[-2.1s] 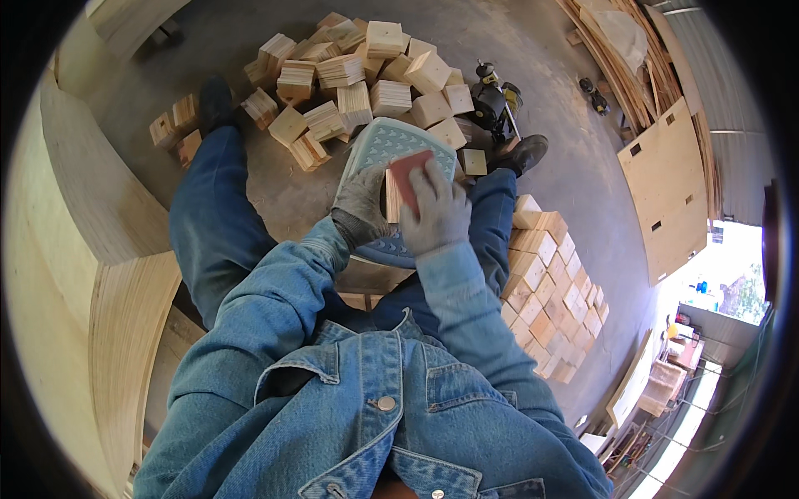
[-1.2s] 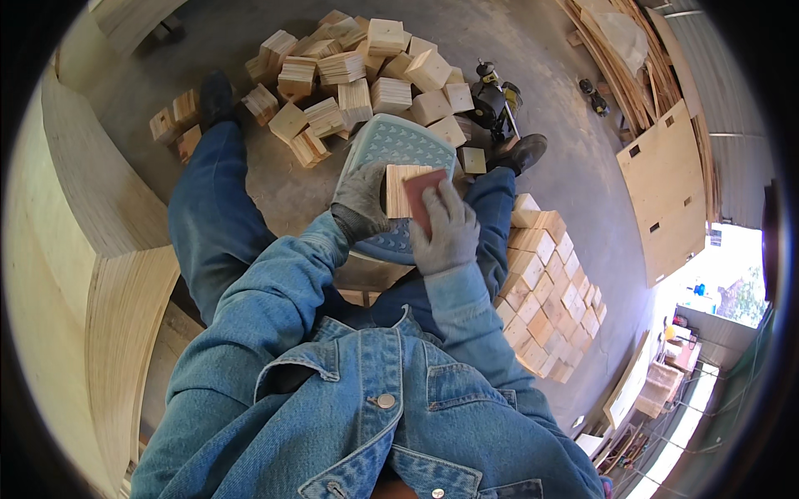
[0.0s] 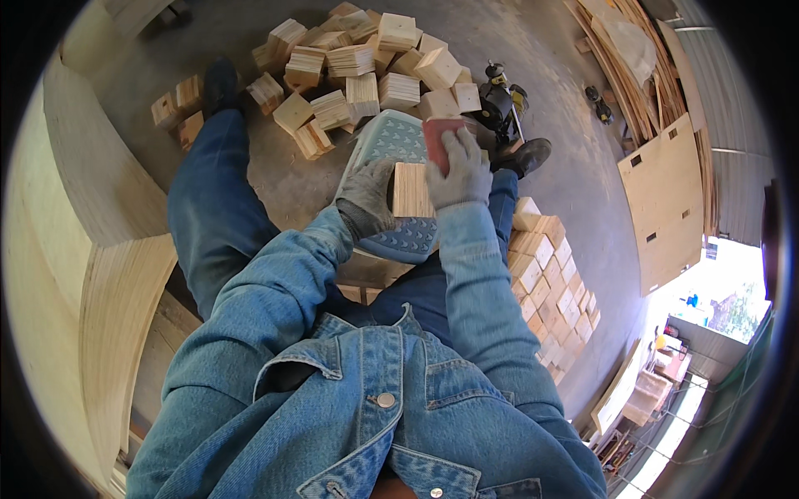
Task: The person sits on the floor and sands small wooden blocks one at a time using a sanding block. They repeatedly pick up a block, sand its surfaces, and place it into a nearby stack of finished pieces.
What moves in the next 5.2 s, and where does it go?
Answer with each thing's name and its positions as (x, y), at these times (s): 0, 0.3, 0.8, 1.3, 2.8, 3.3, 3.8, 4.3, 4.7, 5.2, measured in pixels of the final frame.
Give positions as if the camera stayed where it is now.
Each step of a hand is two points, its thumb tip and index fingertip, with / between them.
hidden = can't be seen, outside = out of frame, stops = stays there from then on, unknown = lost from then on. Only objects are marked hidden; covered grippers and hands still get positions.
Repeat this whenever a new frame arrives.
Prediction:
red sanding block: (446, 146) (449, 162) (442, 210) (447, 169) (445, 210) (452, 154) (449, 215) (450, 153) (430, 224) (449, 138)
right hand: (433, 169)/(446, 138) (435, 181)/(452, 149) (426, 233)/(442, 200) (438, 172)/(453, 151) (430, 232)/(444, 200) (433, 176)/(449, 145) (430, 235)/(445, 204) (431, 176)/(447, 145) (415, 248)/(428, 213) (430, 161)/(446, 130)

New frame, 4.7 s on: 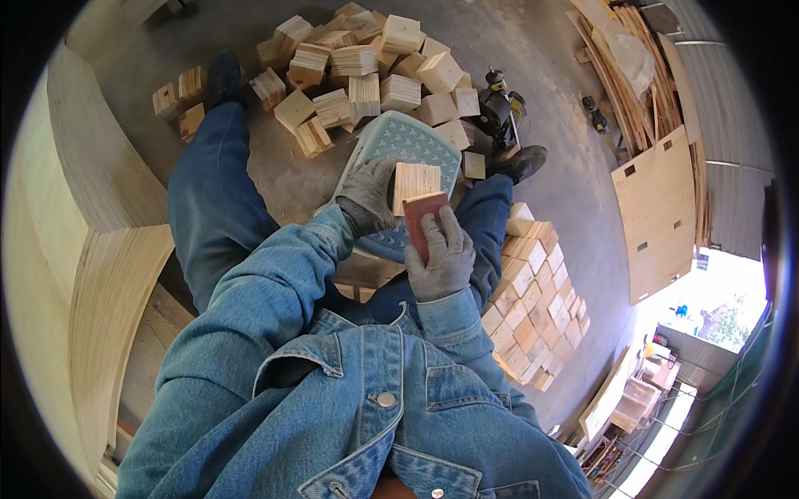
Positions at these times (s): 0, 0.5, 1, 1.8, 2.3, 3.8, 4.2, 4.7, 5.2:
red sanding block: (428, 226) (450, 142) (422, 223) (416, 224) (421, 144) (417, 227) (414, 176) (421, 196) (413, 178)
right hand: (412, 249)/(427, 214) (430, 164)/(447, 134) (407, 248)/(420, 214) (401, 252)/(414, 214) (405, 169)/(419, 139) (404, 254)/(416, 218) (405, 203)/(414, 168) (407, 221)/(422, 185) (404, 206)/(414, 172)

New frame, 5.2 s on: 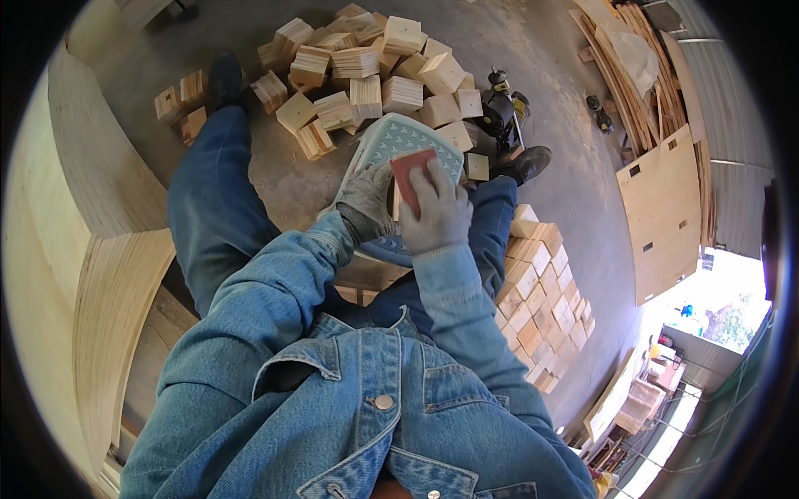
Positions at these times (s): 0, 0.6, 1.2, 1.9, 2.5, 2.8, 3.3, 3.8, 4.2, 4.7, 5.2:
red sanding block: (416, 181) (422, 223) (435, 143) (437, 178) (436, 238) (444, 199) (451, 202) (445, 197) (454, 168) (450, 223) (450, 188)
right hand: (407, 209)/(417, 174) (408, 251)/(418, 215) (418, 170)/(432, 137) (425, 202)/(437, 169) (420, 261)/(434, 228) (429, 220)/(441, 188) (432, 224)/(449, 191) (431, 218)/(446, 187) (438, 189)/(458, 160) (434, 243)/(453, 211) (445, 191)/(452, 170)

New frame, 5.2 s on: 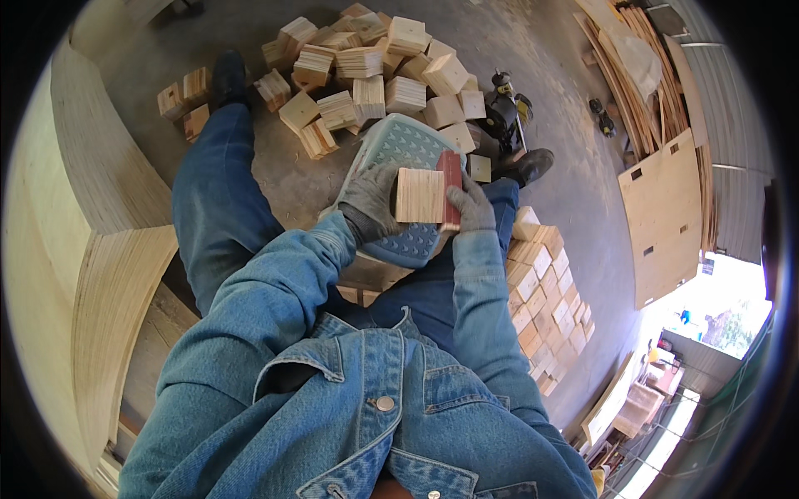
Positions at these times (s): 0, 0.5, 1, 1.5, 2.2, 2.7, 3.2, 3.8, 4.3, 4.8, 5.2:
red sanding block: (451, 190) (447, 233) (448, 190) (446, 237) (446, 240) (446, 198) (450, 196) (453, 172) (449, 198) (446, 184) (449, 168)
right hand: (446, 192)/(454, 171) (444, 234)/(453, 212) (445, 192)/(457, 172) (442, 240)/(457, 217) (439, 245)/(460, 217) (439, 206)/(462, 180) (434, 216)/(458, 186) (440, 194)/(455, 163) (431, 223)/(451, 188) (431, 204)/(445, 174) (431, 191)/(450, 159)

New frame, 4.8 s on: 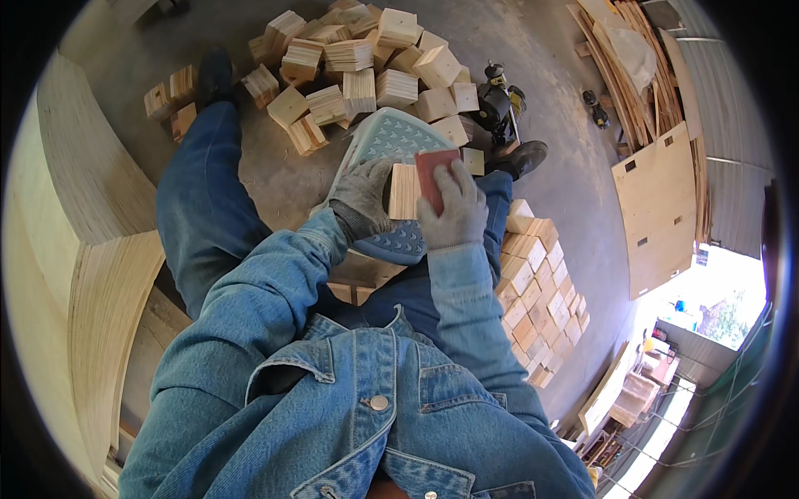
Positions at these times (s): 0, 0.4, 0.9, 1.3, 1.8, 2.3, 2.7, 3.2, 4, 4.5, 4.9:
red sanding block: (439, 180) (443, 163) (428, 215) (437, 147) (415, 230) (423, 149) (412, 235) (426, 149) (436, 185) (439, 208) (435, 212)
right hand: (424, 200)/(439, 169) (424, 187)/(443, 154) (415, 238)/(427, 202) (420, 173)/(435, 140) (404, 259)/(414, 225) (407, 176)/(421, 145) (400, 265)/(410, 230) (409, 174)/(422, 143) (422, 208)/(433, 177) (421, 233)/(437, 200) (421, 236)/(432, 204)

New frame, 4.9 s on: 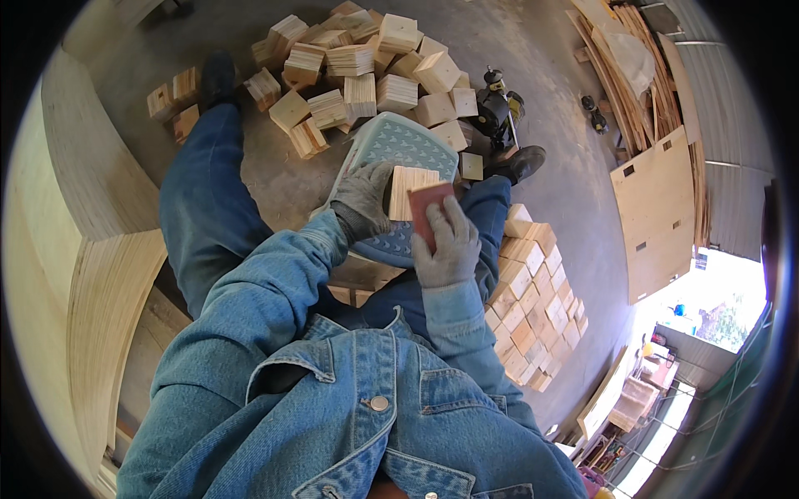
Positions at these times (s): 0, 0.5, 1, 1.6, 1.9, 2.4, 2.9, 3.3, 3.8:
red sanding block: (433, 216) (443, 170) (430, 220) (438, 198) (429, 234) (445, 153) (425, 237) (437, 153) (420, 231)
right hand: (419, 239)/(430, 208) (426, 196)/(443, 164) (417, 245)/(429, 213) (419, 222)/(436, 190) (412, 260)/(427, 229) (427, 176)/(442, 148) (409, 263)/(424, 231) (421, 181)/(437, 150) (406, 259)/(418, 223)

